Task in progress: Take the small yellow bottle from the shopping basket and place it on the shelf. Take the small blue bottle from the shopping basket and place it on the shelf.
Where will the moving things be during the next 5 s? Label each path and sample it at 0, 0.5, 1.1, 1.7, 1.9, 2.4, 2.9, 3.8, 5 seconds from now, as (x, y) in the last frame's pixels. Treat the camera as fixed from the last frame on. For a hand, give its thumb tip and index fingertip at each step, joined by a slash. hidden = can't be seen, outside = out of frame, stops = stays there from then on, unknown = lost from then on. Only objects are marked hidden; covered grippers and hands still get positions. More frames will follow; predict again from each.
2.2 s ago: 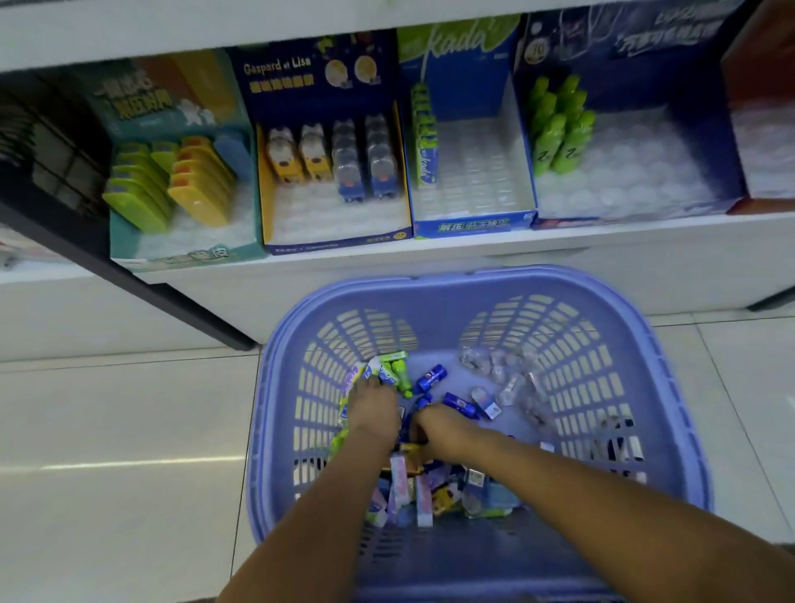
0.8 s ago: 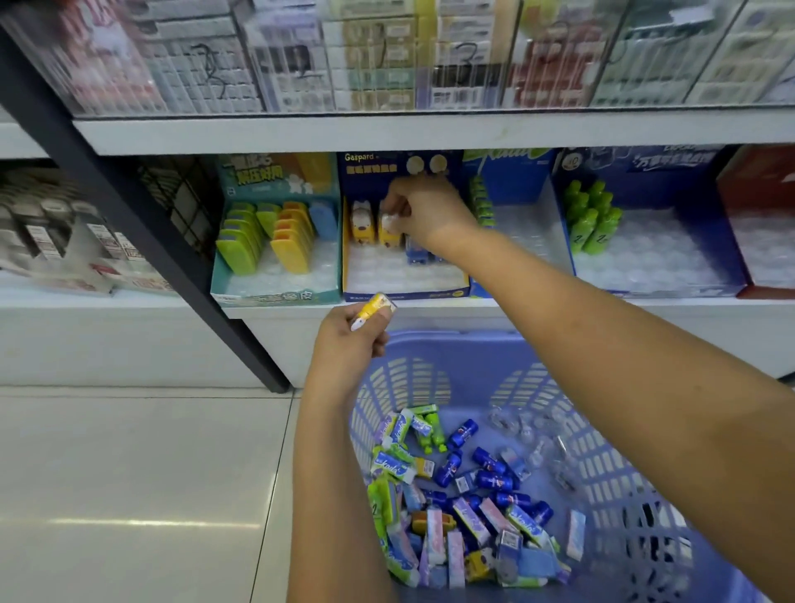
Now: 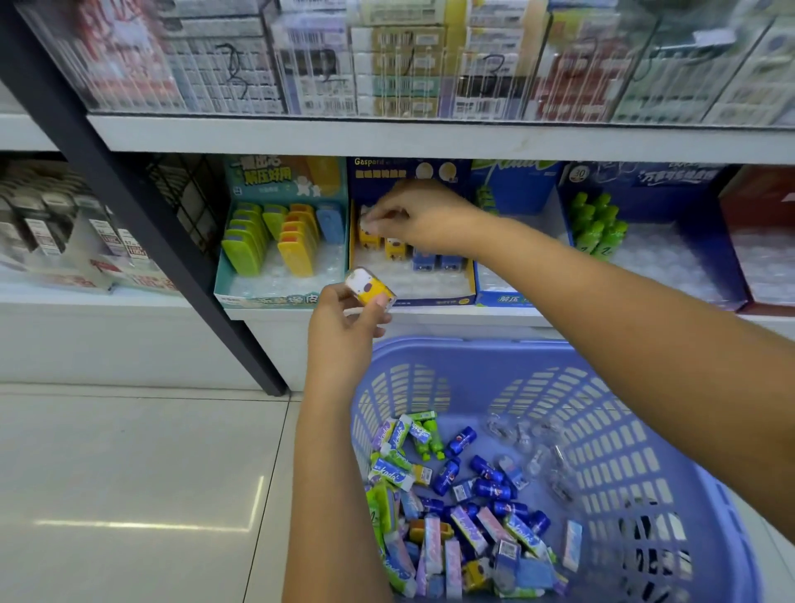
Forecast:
yellow cartoon eraser with white cap: (370, 288) (372, 233) (369, 241) stops
blue cartoon eraser with clear cap: hidden hidden hidden hidden hidden hidden (514, 416) (462, 252) (454, 263)
small blue Pepsi bottle: hidden hidden hidden hidden hidden hidden (470, 479) (406, 295) (498, 289)
left hand: (378, 290)/(365, 285) (411, 308)/(396, 279) (402, 301)/(396, 279) (455, 502)/(455, 498) (455, 503)/(450, 510) (469, 531)/(451, 509) (481, 474)/(475, 489) (417, 282)/(433, 302) (505, 298)/(496, 279)
right hand: (371, 227)/(373, 229) (370, 220)/(371, 210) (369, 233)/(362, 218) (491, 480)/(481, 480) (480, 486)/(477, 480) (495, 486)/(489, 486) (526, 428)/(512, 405) (469, 245)/(467, 228) (499, 286)/(496, 271)

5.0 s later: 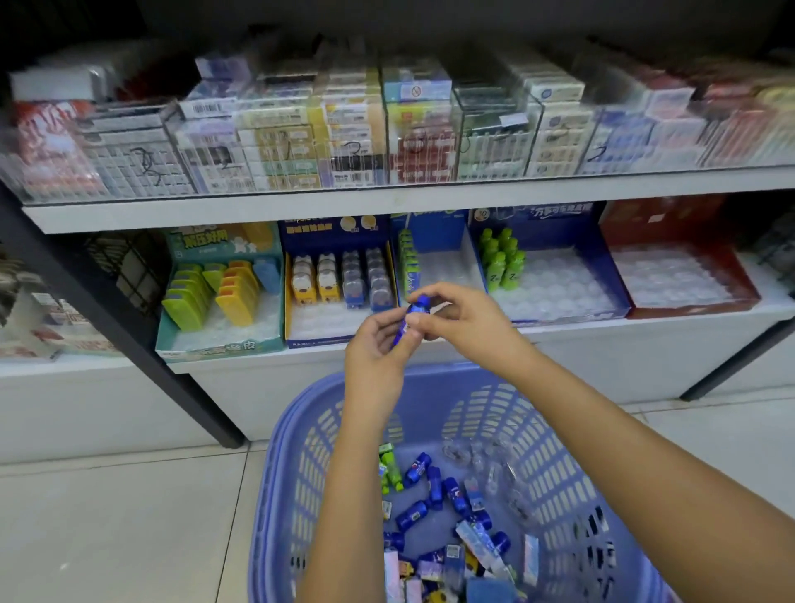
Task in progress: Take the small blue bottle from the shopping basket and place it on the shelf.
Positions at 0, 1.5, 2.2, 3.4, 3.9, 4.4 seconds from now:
small blue Pepsi bottle: (412, 318) (577, 239) stops
left hand: (418, 325)/(409, 310) (564, 328)/(558, 287) (560, 332)/(557, 288) (464, 536)/(482, 523) (460, 565)/(454, 557) (435, 374)/(443, 377)
right hand: (409, 316)/(407, 303) (575, 235)/(574, 220) (570, 225)/(578, 209) (496, 527)/(508, 525) (477, 541)/(490, 529) (463, 355)/(454, 351)

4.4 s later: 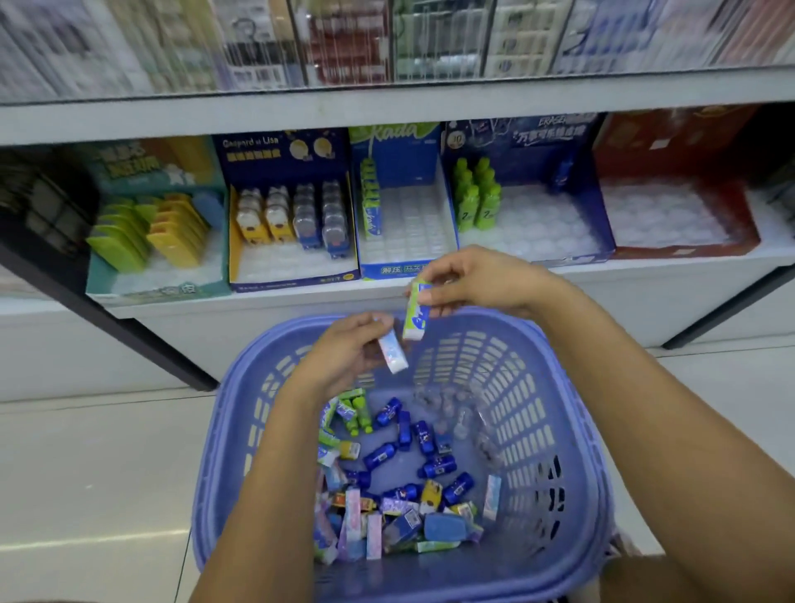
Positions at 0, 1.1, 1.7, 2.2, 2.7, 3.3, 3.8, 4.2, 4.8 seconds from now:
green and yellow Kada pack: (416, 310) (384, 165) (387, 178) stops
pink and light blue pack: (393, 351) (364, 274) (359, 269) (363, 255) (392, 233) (418, 165) (406, 177) stops
left hand: (392, 321)/(400, 324) (372, 269)/(372, 256) (369, 268)/(372, 252) (355, 248)/(371, 248) (374, 236)/(387, 240) (422, 284)/(403, 235) (420, 284)/(404, 234) (401, 307)/(396, 334) (390, 489)/(393, 490)
right hand: (419, 301)/(411, 297) (385, 152)/(387, 153) (384, 165)/(383, 161) (395, 167)/(391, 165) (394, 222)/(392, 211) (410, 147)/(418, 140) (405, 163)/(406, 161) (405, 289)/(423, 290) (448, 468)/(445, 469)

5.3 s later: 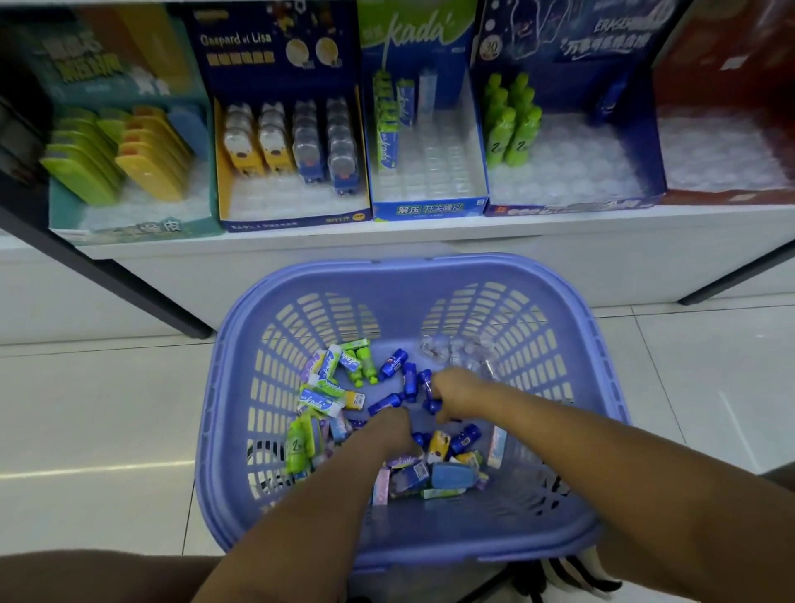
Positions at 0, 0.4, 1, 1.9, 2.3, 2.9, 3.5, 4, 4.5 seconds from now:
small blue Pepsi bottle: (430, 388) (440, 323) (458, 182) (593, 91) (582, 103) (590, 97) stops
small blue Pepsi bottle: hidden (415, 370) (400, 211) (480, 218) (507, 221) (559, 161) (570, 95) (560, 99) (564, 98)
left hand: (417, 447)/(406, 435) (430, 370)/(429, 370) (444, 208)/(445, 204) (471, 201)/(508, 202) (503, 212)/(530, 204) (549, 170)/(557, 152) (558, 228)/(563, 167) (557, 230)/(561, 169) (471, 295)/(474, 294)
right hand: (444, 415)/(452, 407) (433, 305)/(432, 307) (464, 167)/(463, 156) (598, 80)/(600, 71) (584, 95)/(585, 77) (568, 151)/(560, 129) (580, 81)/(581, 71) (567, 89)/(571, 84) (503, 253)/(518, 253)

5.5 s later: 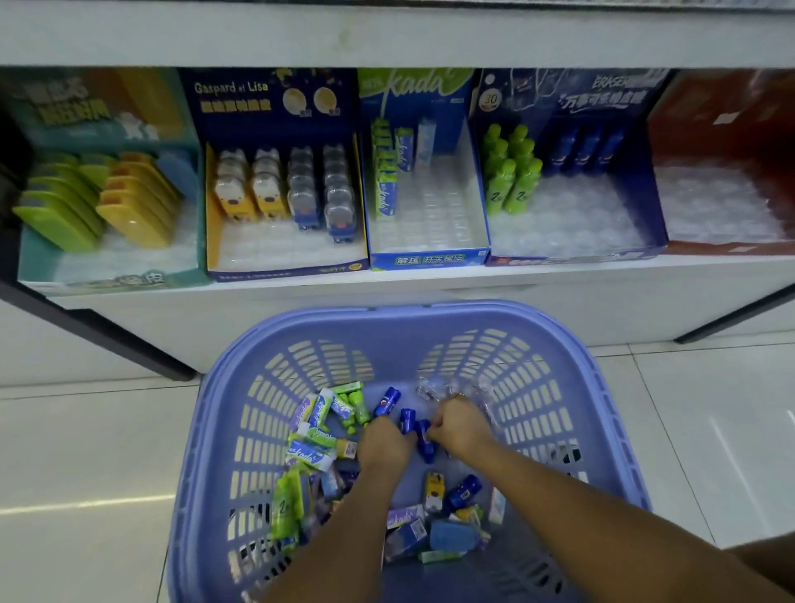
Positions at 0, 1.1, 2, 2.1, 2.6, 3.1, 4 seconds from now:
small blue Pepsi bottle: (425, 439) (521, 320) (617, 162) (617, 162) hidden hidden (621, 168)
small blue Pepsi bottle: (406, 423) (469, 321) (556, 231) (558, 230) (572, 207) (578, 194) (606, 158)
left hand: (410, 433)/(397, 440) (522, 323)/(519, 344) (558, 226)/(563, 246) (559, 228)/(563, 246) (563, 192)/(559, 216) (583, 201)/(590, 187) (581, 265)/(580, 217)
right hand: (435, 427)/(444, 431) (525, 287)/(508, 302) (610, 169)/(619, 144) (610, 169)/(618, 143) (588, 220)/(577, 184) (597, 179)/(588, 174) (603, 148)/(605, 140)

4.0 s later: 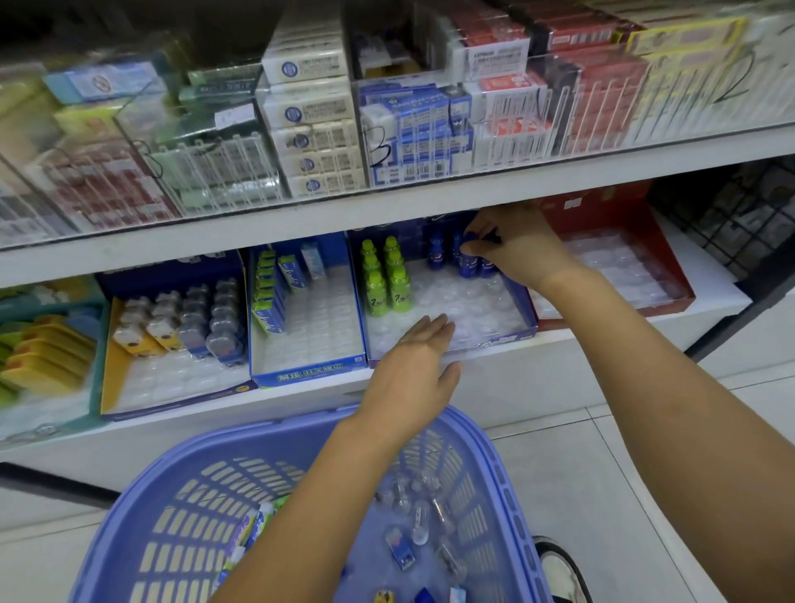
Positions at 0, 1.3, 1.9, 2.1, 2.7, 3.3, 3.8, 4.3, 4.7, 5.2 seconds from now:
small blue Pepsi bottle: outside outside outside outside (374, 398) (462, 257) (444, 259) stops
small blue Pepsi bottle: (333, 512) (333, 512) (333, 512) (332, 513) (346, 405) (394, 324) (408, 329) (398, 316) (415, 302) (452, 285)
left hand: (457, 355)/(453, 309) (324, 578)/(316, 573) (330, 565)/(316, 559) (330, 529)/(323, 540) (359, 416)/(376, 412) (409, 323)/(397, 349) (421, 325)/(400, 354) (419, 316)/(405, 338) (424, 313)/(420, 291) (471, 296)/(450, 269)
right hand: (464, 245)/(468, 236) (387, 565)/(377, 542) outside outside (383, 406)/(364, 383) (459, 237)/(467, 229) (436, 252)/(444, 239) (429, 259)/(439, 242) (412, 283)/(418, 280) (452, 267)/(461, 250)

